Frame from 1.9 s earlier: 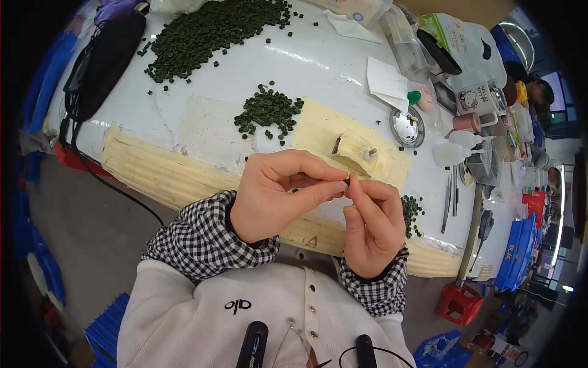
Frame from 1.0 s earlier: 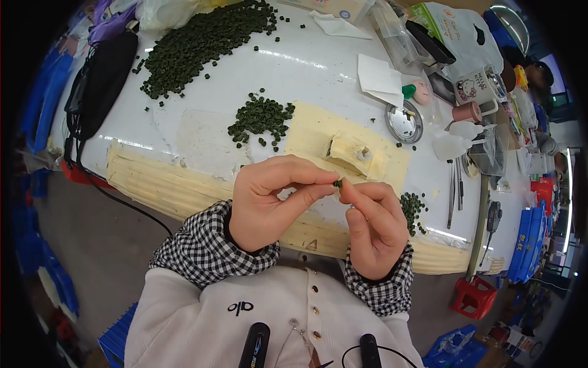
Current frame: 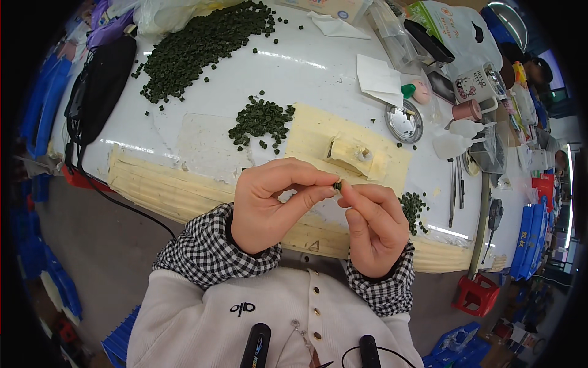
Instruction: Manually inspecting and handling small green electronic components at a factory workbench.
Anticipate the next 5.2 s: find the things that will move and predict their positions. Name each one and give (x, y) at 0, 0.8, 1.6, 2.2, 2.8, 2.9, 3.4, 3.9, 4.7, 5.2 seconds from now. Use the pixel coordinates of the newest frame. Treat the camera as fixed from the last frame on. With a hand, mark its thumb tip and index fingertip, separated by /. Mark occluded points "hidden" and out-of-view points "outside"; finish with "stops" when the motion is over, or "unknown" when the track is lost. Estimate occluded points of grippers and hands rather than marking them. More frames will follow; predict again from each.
small dark green component: (337, 186) (337, 187) (343, 198) (342, 195) (342, 197) (341, 197) (339, 189) stops
thin wooden glue stick: (366, 151) (366, 151) (366, 151) (366, 151) (366, 151) (366, 151) (366, 151) (369, 154) (353, 187) (374, 160)
left hand: (323, 194)/(331, 179) (320, 195)/(332, 182) (327, 203)/(335, 191) (328, 202)/(335, 188) (327, 201)/(337, 189) (327, 202)/(336, 190) (323, 198)/(330, 187) stops
right hand: (346, 210)/(343, 183) (345, 208)/(347, 183) (345, 206)/(351, 192) (346, 205)/(352, 190) (346, 206)/(351, 191) (346, 207)/(350, 192) (379, 179)/(388, 156) (380, 157)/(388, 153) (365, 179)/(366, 176) (389, 161)/(394, 159)

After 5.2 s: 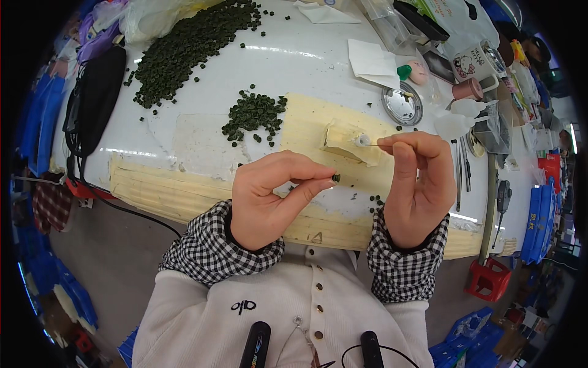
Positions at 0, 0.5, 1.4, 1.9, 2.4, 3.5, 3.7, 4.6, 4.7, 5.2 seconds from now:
small dark green component: (336, 178) (333, 170) (332, 173) (331, 173) (333, 173) (333, 172) (328, 169) (291, 184) (293, 185) (295, 180)
thin wooden glue stick: (371, 144) (367, 132) stops
left hand: (322, 185)/(328, 173) (318, 180)/(325, 166) (318, 180)/(326, 164) (317, 181)/(325, 165) (320, 181)/(327, 165) (319, 180)/(327, 166) (312, 179)/(318, 166) (277, 192)/(282, 180) stops
right hand: (387, 144)/(392, 143) (380, 149)/(383, 132) (342, 199)/(335, 168) (342, 197)/(336, 166) (343, 196)/(337, 166) (347, 191)/(344, 162) (382, 176)/(388, 157) (373, 199)/(379, 197) (373, 199)/(379, 198) (370, 199)/(375, 195)

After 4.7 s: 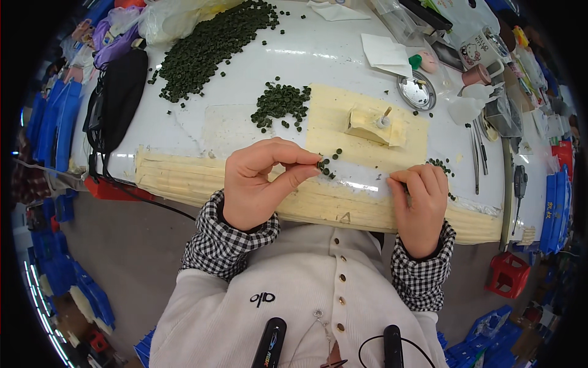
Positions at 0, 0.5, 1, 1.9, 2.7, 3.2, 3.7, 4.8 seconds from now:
small dark green component: hidden hidden hidden (355, 150) (353, 150) (361, 162) (357, 151) (357, 152)
tiny green insert piece: (379, 177) (379, 177) (379, 177) (377, 166) (366, 160) (363, 164) hidden hidden
left hand: (306, 174)/(312, 161) (305, 171)/(312, 159) (295, 135)/(294, 131) (347, 148)/(360, 144) (345, 155)/(353, 141) (348, 171)/(354, 154) (345, 162)/(350, 144) (346, 161)/(351, 145)
right hand: (395, 181)/(401, 180) (393, 181)/(397, 176) (388, 180)/(393, 173) (375, 178)/(376, 160) (369, 169)/(371, 152) (365, 172)/(368, 154) (364, 172)/(364, 145) (362, 176)/(362, 150)

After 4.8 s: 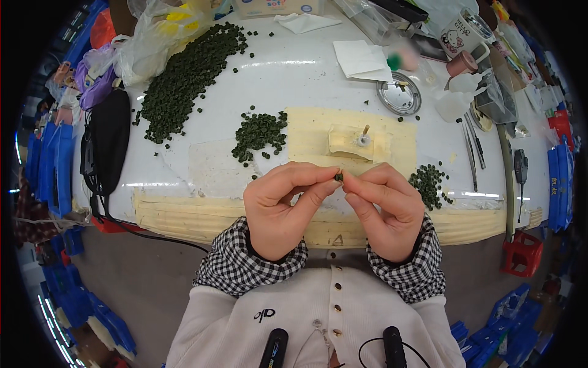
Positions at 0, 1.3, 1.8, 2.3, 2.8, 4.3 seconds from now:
thin wooden glue stick: (366, 132) (361, 133) (354, 170) (354, 170) (366, 134) (366, 134)
right hand: (347, 199)/(342, 175) (377, 132)/(382, 124) (374, 159)/(371, 152) (376, 155)/(374, 152) (373, 134)/(380, 123) (349, 191)/(340, 165)

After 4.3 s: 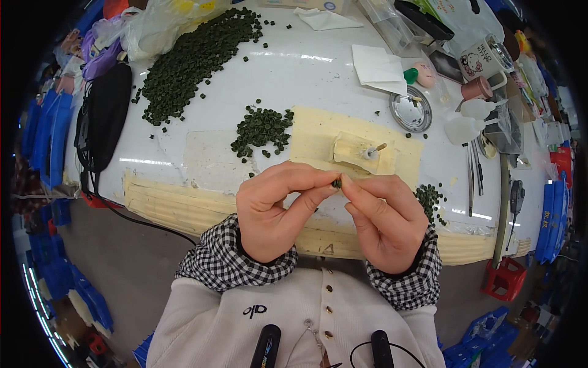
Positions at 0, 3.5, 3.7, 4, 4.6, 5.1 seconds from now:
small dark green component: (336, 183) (305, 186) (307, 197) (296, 206) (269, 182) (275, 187)
left hand: (324, 192)/(329, 175) (300, 189)/(306, 178) (305, 199)/(310, 189) (290, 206)/(292, 196) (260, 185)/(263, 172) (267, 187)/(269, 175)

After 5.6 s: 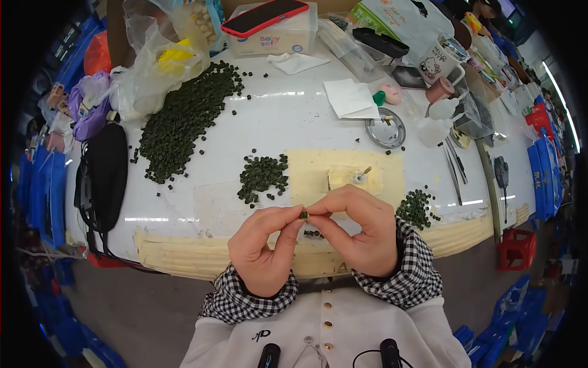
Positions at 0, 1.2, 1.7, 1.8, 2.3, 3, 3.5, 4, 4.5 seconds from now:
small dark green component: (304, 215) (311, 211) (311, 210) (311, 210) (319, 195) (319, 198) (309, 212) stops
left hand: (296, 221)/(295, 208) (302, 220)/(302, 205) (303, 219)/(301, 203) (303, 219)/(302, 203) (314, 225)/(313, 193) (313, 227)/(313, 197) (304, 224)/(301, 205) (304, 224)/(300, 207) (299, 221)/(298, 204)
right hand: (318, 218)/(316, 207) (323, 216)/(319, 205) (323, 215)/(319, 202) (323, 216)/(319, 203) (326, 203)/(324, 188) (323, 208)/(322, 194) (316, 219)/(312, 205) (316, 220)/(315, 209) (317, 219)/(311, 204)

